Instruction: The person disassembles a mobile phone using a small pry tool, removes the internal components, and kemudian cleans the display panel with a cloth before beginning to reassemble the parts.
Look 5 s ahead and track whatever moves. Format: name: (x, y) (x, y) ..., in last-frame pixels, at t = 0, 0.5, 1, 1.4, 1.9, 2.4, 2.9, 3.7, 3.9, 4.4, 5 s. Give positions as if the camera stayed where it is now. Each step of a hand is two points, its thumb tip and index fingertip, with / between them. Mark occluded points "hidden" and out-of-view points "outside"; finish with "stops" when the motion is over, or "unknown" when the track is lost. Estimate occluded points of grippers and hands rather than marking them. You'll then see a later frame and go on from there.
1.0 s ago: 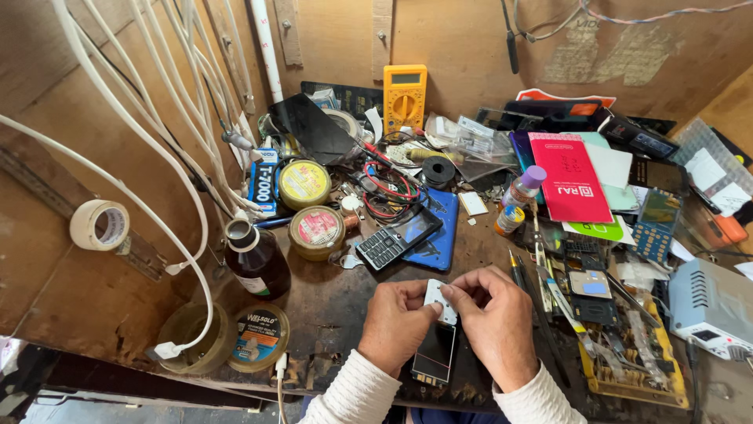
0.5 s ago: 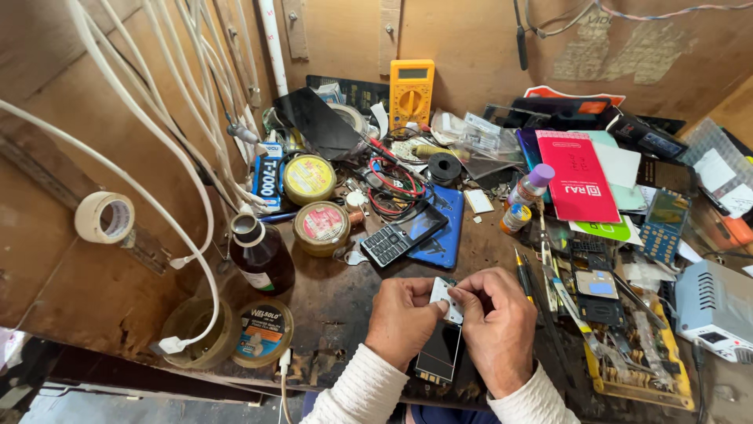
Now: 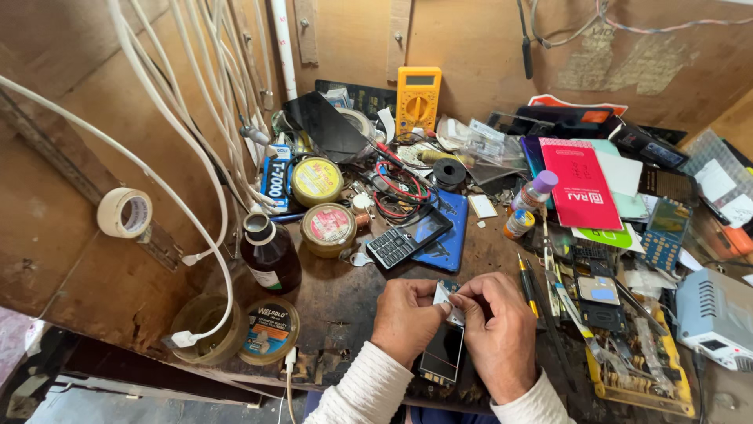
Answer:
left hand: (448, 306)/(451, 291) (450, 304)/(451, 291) (454, 306)/(455, 290) (453, 305)/(453, 294) (457, 339)/(461, 293) stops
right hand: (460, 294)/(468, 294) (455, 291)/(462, 289) (466, 297)/(466, 294) (464, 292)/(469, 291) (465, 298)/(470, 293) (469, 300)/(473, 294) (468, 299)/(473, 294) (467, 306)/(470, 277) (466, 305)/(471, 294) (472, 301)/(482, 295) (473, 307)/(477, 291)

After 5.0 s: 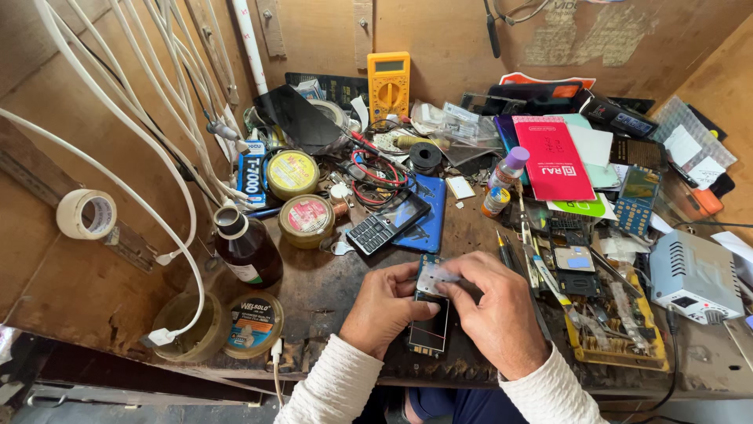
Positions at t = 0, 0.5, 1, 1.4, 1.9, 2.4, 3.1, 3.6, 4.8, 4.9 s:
phone circuit board with display: (429, 306) (440, 289) (439, 292) (437, 293) (437, 289) (436, 289) (438, 291) (435, 290) (439, 276) (446, 271)
white keypad membrane sheet: (434, 279) (443, 266) (442, 273) (444, 263) (460, 281) (442, 302) (442, 304) (449, 302) (439, 296) (443, 289)
left hand: (433, 313)/(438, 267) (439, 296)/(446, 262) (438, 297)/(449, 263) (437, 297)/(449, 265) (427, 269)/(441, 262) (422, 259)/(441, 264) (420, 257)/(436, 271) (423, 266)/(436, 269) (422, 262)/(432, 255) (427, 266)/(431, 252)
right hand: (444, 283)/(447, 267) (451, 271)/(452, 257) (454, 268)/(455, 263) (467, 261)/(462, 255) (462, 284)/(452, 261) (443, 307)/(447, 274) (442, 302)/(449, 289) (462, 292)/(462, 289) (449, 286)/(449, 289) (458, 279)/(454, 283)

